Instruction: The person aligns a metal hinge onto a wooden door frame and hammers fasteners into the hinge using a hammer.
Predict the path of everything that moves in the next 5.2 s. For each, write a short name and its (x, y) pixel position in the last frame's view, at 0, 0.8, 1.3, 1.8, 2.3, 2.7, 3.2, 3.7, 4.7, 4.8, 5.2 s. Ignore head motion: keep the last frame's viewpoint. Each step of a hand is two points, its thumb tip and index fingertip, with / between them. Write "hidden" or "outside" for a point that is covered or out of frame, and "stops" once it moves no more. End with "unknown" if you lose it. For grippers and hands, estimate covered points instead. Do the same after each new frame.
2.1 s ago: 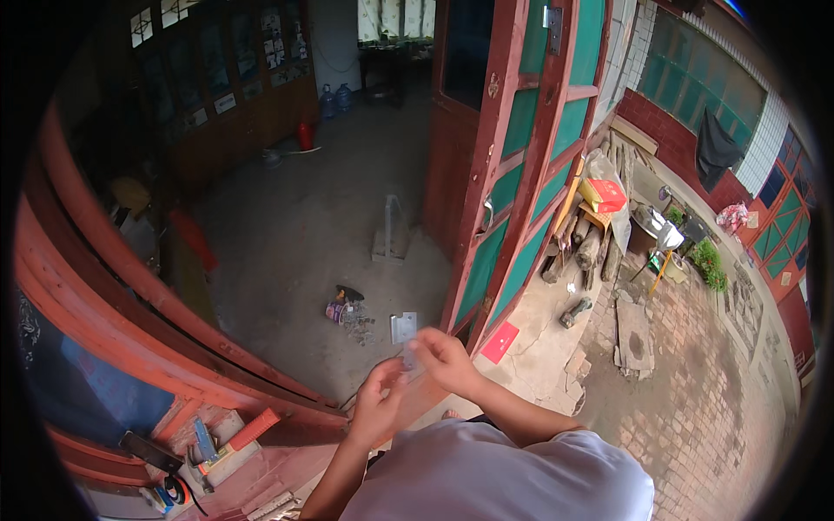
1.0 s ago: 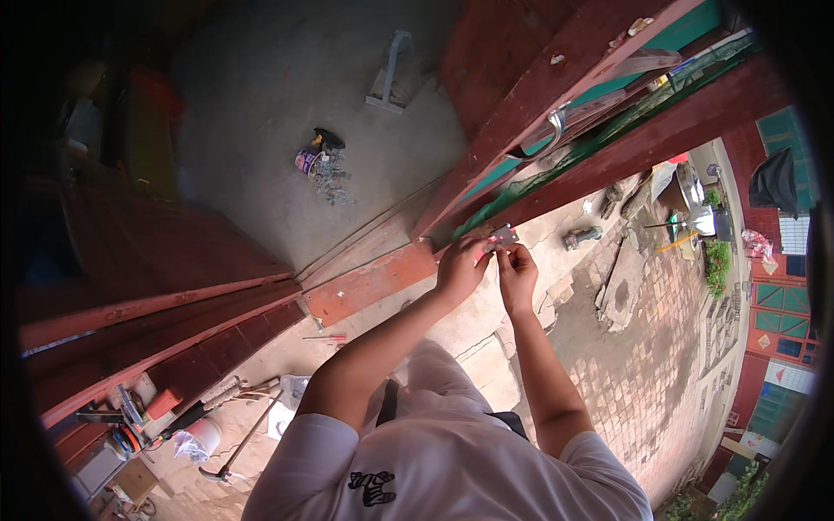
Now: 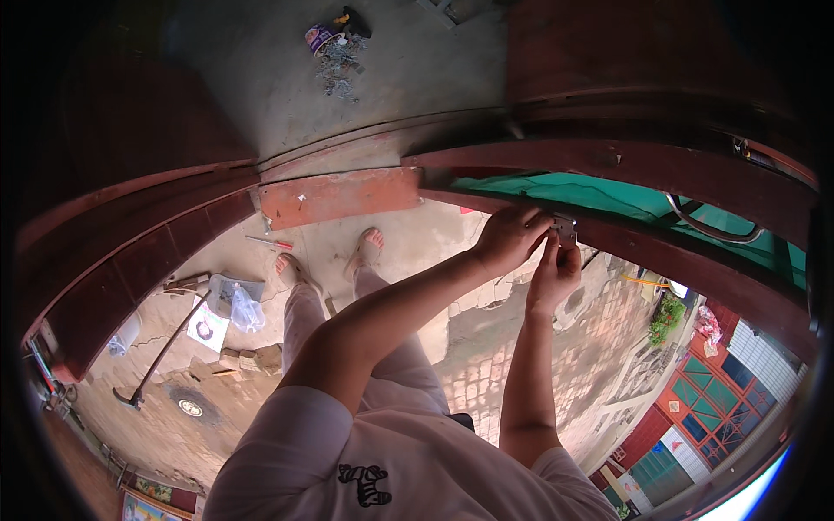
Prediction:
silver metal hinge leaf: (564, 231) (521, 239) (502, 216) (505, 217) (509, 215) (508, 213) (507, 212) (501, 213) hidden hidden hidden
left hand: (546, 232)/(553, 223) (497, 239)/(500, 228) (485, 217)/(490, 208) (488, 218)/(496, 201) (496, 205)/(497, 200) (497, 203)/(501, 195) (500, 201)/(503, 196) (494, 201)/(498, 197) (503, 196)/(497, 191) (502, 196)/(495, 194) (491, 191)/(483, 195)
right hand: (557, 232)/(555, 234) (507, 240)/(507, 245) (496, 219)/(495, 224) (500, 217)/(496, 220) (500, 215)/(498, 220) (499, 214)/(498, 224) (498, 213)/(497, 219) (492, 213)/(497, 223) (491, 193)/(493, 197) (492, 194)/(493, 199) (485, 197)/(487, 201)

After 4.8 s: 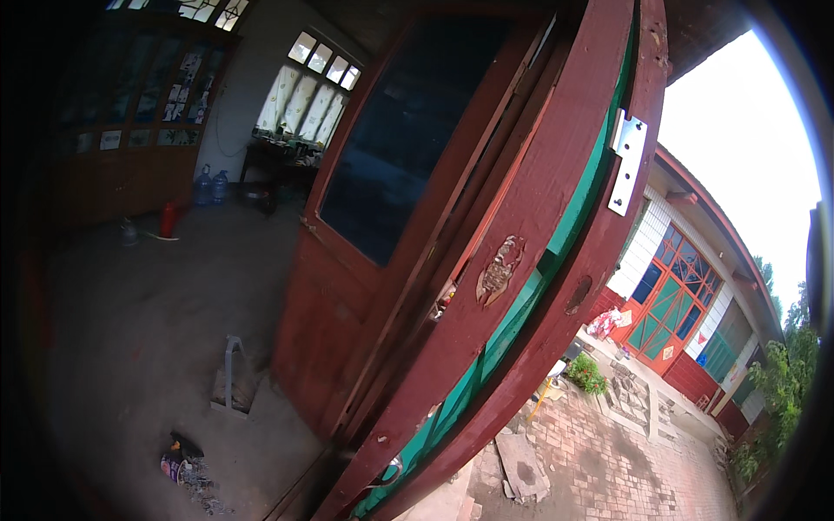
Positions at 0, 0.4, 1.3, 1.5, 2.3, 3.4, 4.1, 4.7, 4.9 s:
silver metal hinge leaf: hidden hidden hidden outside outside outside (495, 520) outside (492, 519)
left hand: (367, 517)/(364, 519) (361, 520)/outside outside/(470, 518) (612, 302)/(586, 230) (611, 217)/(587, 162) (617, 216)/(609, 152) (607, 226)/(591, 174) unknown
right hand: outside outside outside outside outside outside (502, 514)/outside stops

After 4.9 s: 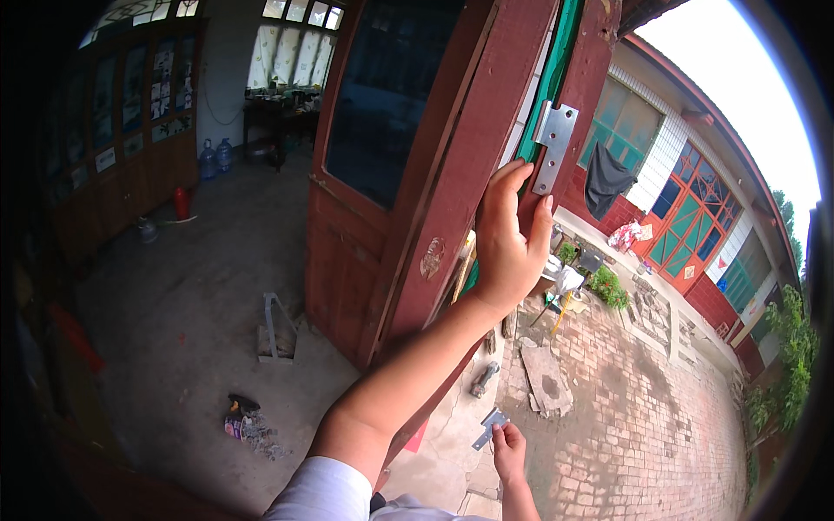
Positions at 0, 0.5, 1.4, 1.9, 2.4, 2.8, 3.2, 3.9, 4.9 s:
silver metal hinge leaf: (491, 427) (486, 426) (482, 413) (465, 413) (461, 388) (467, 407) (507, 390) (601, 173) (587, 255)
left hand: (545, 197)/(530, 166) (543, 196)/(531, 170) (546, 187)/(537, 161) (546, 196)/(537, 171) (542, 189)/(532, 166) (545, 196)/(534, 168) (545, 197)/(532, 184) stops
right hand: (495, 422)/(491, 430) (490, 421)/(487, 429) (486, 403)/(483, 417) (468, 412)/(464, 422) (461, 404)/(461, 412) (467, 403)/(466, 411) (525, 374)/(522, 385) (604, 169)/(597, 187) (598, 252)/(591, 264)

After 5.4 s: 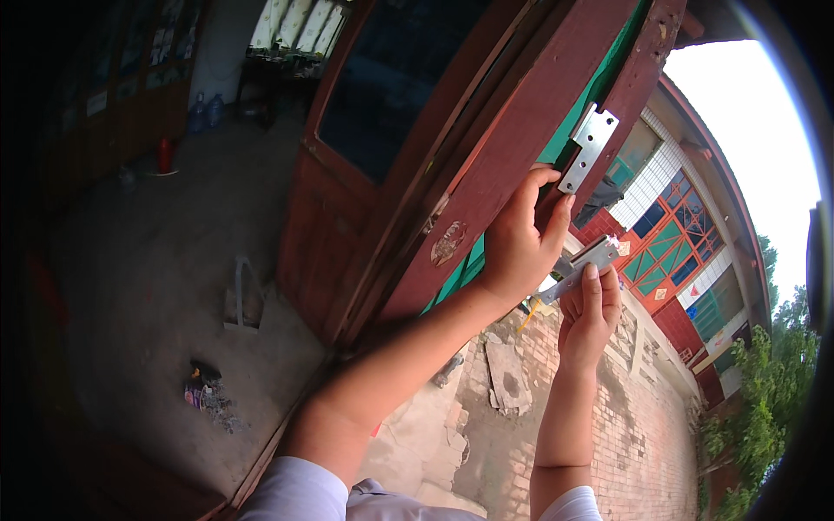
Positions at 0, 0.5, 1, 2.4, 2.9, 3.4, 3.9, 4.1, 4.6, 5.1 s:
silver metal hinge leaf: (584, 266) (588, 254) (562, 271) (469, 355) (386, 426) (335, 451) (471, 389) hidden hidden hidden
left hand: (568, 198)/(553, 171) (565, 201)/(555, 183) (547, 277)/(547, 255) (478, 356)/(479, 344) (382, 430)/(384, 421) (342, 441)/(342, 438) (517, 369)/(509, 298) (568, 268)/(542, 189) (576, 252)/(543, 177) (583, 259)/(546, 177)
right hand: (591, 265)/(584, 277) (595, 248)/(588, 266) (551, 287)/(543, 290) (550, 238)/(574, 195) (554, 238)/(575, 200) (555, 240)/(577, 203) (547, 238)/(569, 202) (534, 232)/(558, 196) (534, 232)/(560, 198) (536, 239)/(567, 200)

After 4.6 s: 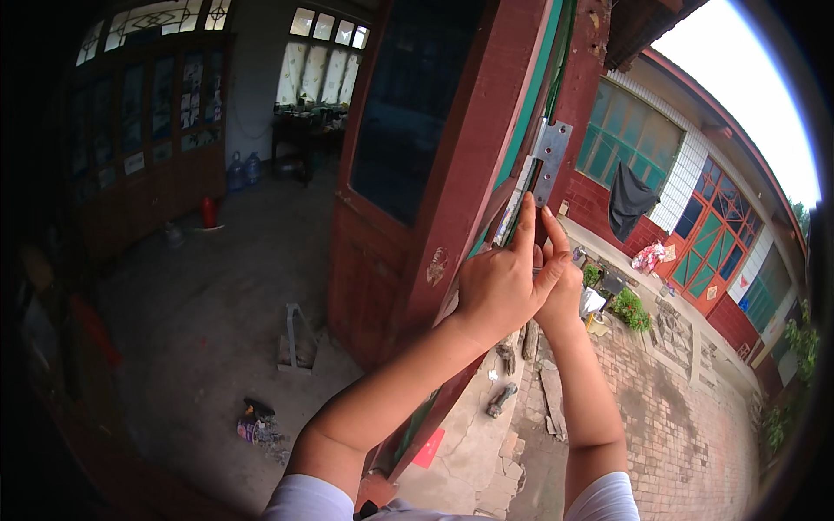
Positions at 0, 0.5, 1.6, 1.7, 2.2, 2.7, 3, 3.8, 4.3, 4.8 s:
silver metal hinge leaf: hidden hidden hidden hidden hidden hidden (453, 449) (410, 507) (410, 512) outside
right hand: (528, 246)/(546, 210) (533, 252)/(553, 211) (531, 250)/(555, 211) (533, 251)/(556, 212) (535, 248)/(557, 214) (543, 248)/(563, 213) (563, 272)/(575, 242) (415, 512)/(416, 516) (413, 511)/(417, 514) outside

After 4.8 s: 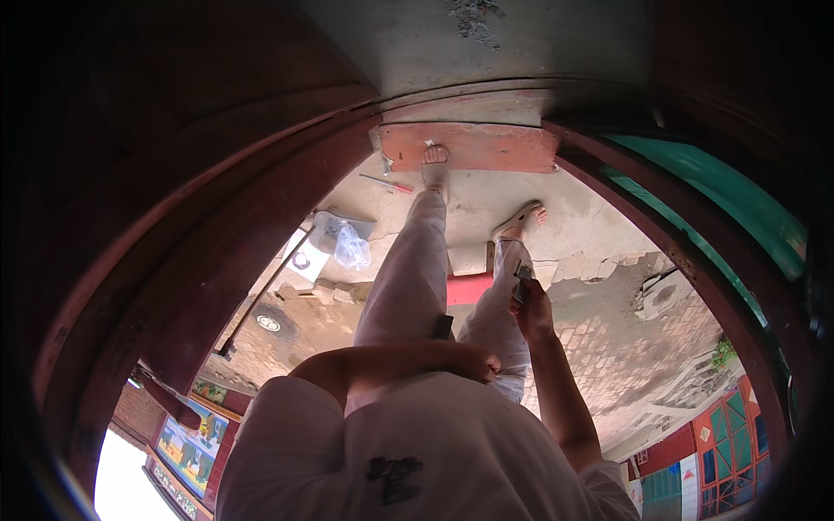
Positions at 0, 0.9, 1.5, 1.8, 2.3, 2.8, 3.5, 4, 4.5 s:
silver metal hinge leaf: (523, 283) (564, 253) (562, 258) (565, 250) (559, 239) (552, 240) (541, 269) hidden hidden
claw hammer with red grip: hidden (159, 395) (158, 411) (183, 414) (169, 398) (149, 398) (429, 343) (509, 172) (489, 154)
small red stool with wooden legs: (469, 288) (469, 288) (469, 288) (469, 288) (469, 288) (469, 288) (469, 288) (488, 300) (459, 313)
left hand: (495, 382)/(491, 378) (149, 372)/(162, 369) (169, 380)/(181, 380) (192, 390)/(197, 385) (157, 372)/(156, 364) (148, 380)/(140, 365) (462, 365)/(466, 368) (515, 216)/(516, 213) (520, 197)/(517, 191)
right hand: (534, 283)/(528, 289) (563, 243)/(566, 256) (559, 244)/(564, 257) (565, 241)/(566, 248) (552, 224)/(557, 234) (548, 224)/(553, 236) (537, 268)/(540, 271) (481, 276)/(487, 285) (465, 281)/(468, 289)

